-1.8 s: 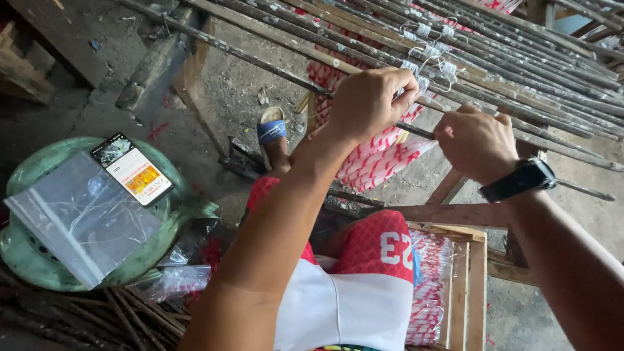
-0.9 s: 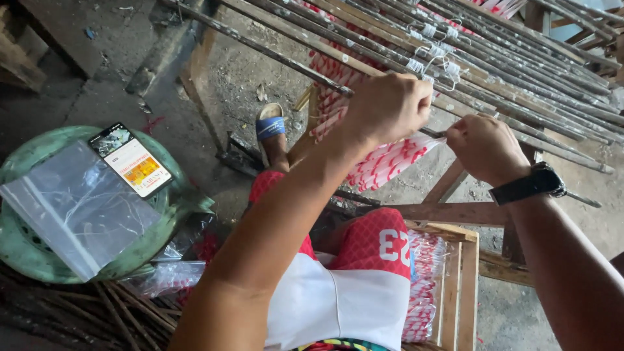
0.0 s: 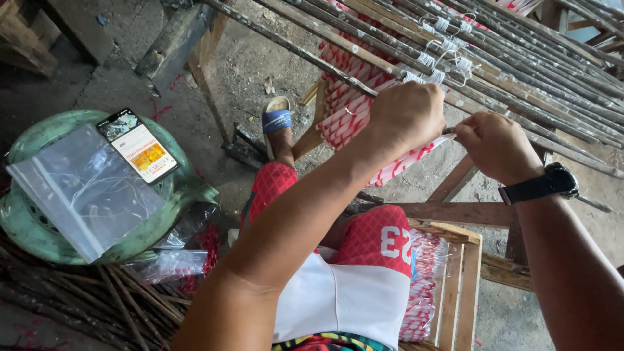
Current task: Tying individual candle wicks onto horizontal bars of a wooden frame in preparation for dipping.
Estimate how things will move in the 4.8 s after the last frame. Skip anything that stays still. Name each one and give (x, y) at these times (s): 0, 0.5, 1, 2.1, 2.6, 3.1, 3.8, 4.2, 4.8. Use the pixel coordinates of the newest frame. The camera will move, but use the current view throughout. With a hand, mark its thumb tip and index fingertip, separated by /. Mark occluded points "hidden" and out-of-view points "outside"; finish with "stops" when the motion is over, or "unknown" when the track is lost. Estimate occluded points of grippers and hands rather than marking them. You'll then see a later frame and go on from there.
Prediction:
wax-spotted wooden rod: (390, 100) (390, 101) (396, 104) (393, 103) (403, 101) stops
short white string: hidden hidden hidden hidden (463, 134) (503, 124) (515, 113) (527, 112) (539, 113)
left hand: (429, 111)/(427, 118) (436, 116)/(431, 123) (423, 121)/(419, 131) (417, 137)/(412, 140) (438, 120)/(431, 139) (499, 130)/(488, 128) (506, 122)/(510, 116) (526, 122)/(521, 123) (548, 119)/(542, 123)
right hand: (462, 128)/(459, 140) (459, 126)/(457, 143) (467, 138)/(466, 127) (459, 145)/(459, 141) (525, 148)/(517, 157) (510, 136)/(500, 124) (514, 114)/(515, 128) (527, 111)/(525, 121) (534, 112)/(533, 122)

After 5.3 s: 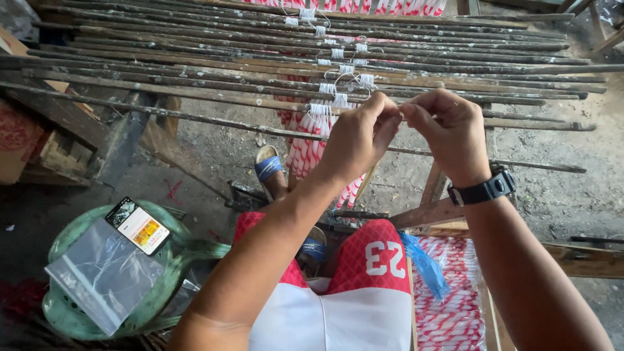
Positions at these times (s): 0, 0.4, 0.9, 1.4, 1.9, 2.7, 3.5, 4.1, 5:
short white string: (401, 111) (406, 118) (370, 158) (378, 151) (378, 148) (382, 141) (387, 144) (415, 144) hidden
left hand: (399, 120)/(397, 116) (392, 130)/(393, 125) (378, 174)/(378, 176) (375, 144)/(375, 147) (376, 143)/(371, 142) (378, 140)/(382, 147) (382, 144)/(386, 141) (411, 143)/(420, 138) (321, 109)/(309, 81)
right hand: (404, 106)/(407, 111) (420, 112)/(421, 122) (380, 161)/(373, 164) (384, 155)/(383, 157) (384, 155)/(383, 159) (382, 142)/(390, 140) (393, 143)/(395, 147) (413, 146)/(410, 150) (384, 129)/(395, 99)

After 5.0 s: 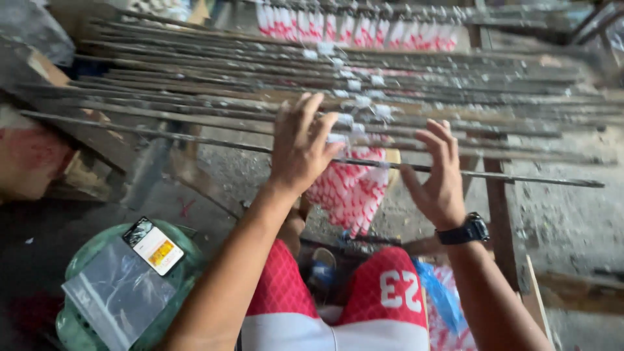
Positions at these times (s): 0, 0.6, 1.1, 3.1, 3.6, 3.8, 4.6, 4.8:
wax-spotted wooden rod: (312, 157) (290, 130) (256, 107) (237, 155) stops
wax-spotted wooden rod: hidden (367, 8) (352, 10) (285, 190) (312, 104) (341, 152) (313, 158) (317, 174)
set of red-and-white candles: (356, 34) (356, 34) (330, 32) (306, 199) (284, 162) (280, 189) (327, 179) (327, 190)
stack of wooden rods with candles: (346, 96) (325, 88) (304, 81) (330, 91) stops
left hand: (341, 142)/(331, 117) (331, 109)/(323, 86) (331, 99)/(322, 78) (291, 270)/(280, 255) (292, 264)/(282, 250) (291, 261)/(285, 249) (288, 266)/(277, 251) (287, 266)/(277, 250)
right hand: (405, 165)/(416, 136) (423, 31)/(422, 23) (387, 35)/(393, 13) (407, 200)/(403, 192) (438, 123)/(430, 111) (375, 157)/(386, 153) (400, 183)/(397, 172) (391, 185)/(390, 179)

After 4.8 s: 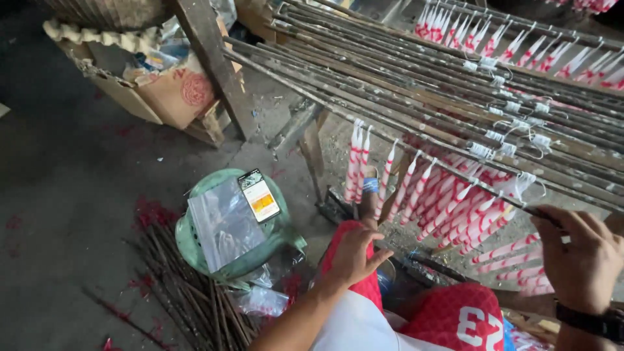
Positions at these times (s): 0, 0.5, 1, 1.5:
wax-spotted wooden rod: (414, 134) (414, 134) (474, 141) (476, 111)
bunch of red-and-white candles: (492, 210) (492, 210) (491, 197) (494, 183)
wax-spotted wooden rod: (468, 178) (483, 182) (481, 157) (481, 157)
stack of wooden rods with candles: (473, 102) (473, 102) (486, 108) (489, 93)
left hand: (392, 253)/(382, 237) (400, 208)/(403, 200) (382, 119)/(408, 58) (388, 92)/(424, 45)
right hand: (538, 216)/(539, 209) (555, 223)/(566, 192) (616, 202)/outside outside

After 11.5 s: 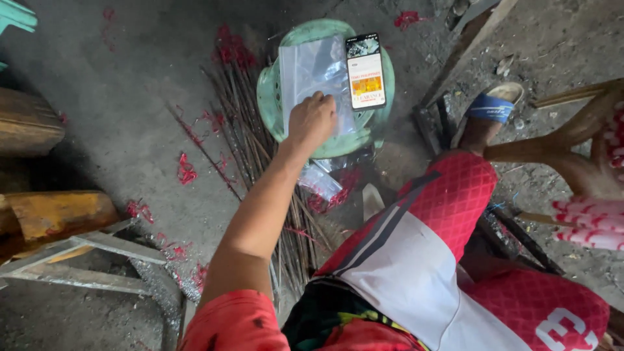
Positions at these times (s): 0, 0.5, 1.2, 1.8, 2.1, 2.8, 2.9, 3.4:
set of red-and-white candles: (590, 224) (590, 224) (590, 224) (590, 224) (590, 224) (590, 224) (590, 224) outside
short white string: (322, 105) (324, 111) (438, 168) (566, 207) (611, 285) outside outside outside
left hand: (333, 118)/(328, 115) (330, 116)/(325, 115) (432, 154)/(425, 169) (548, 247)/(560, 221) (588, 286)/(591, 275) outside outside outside

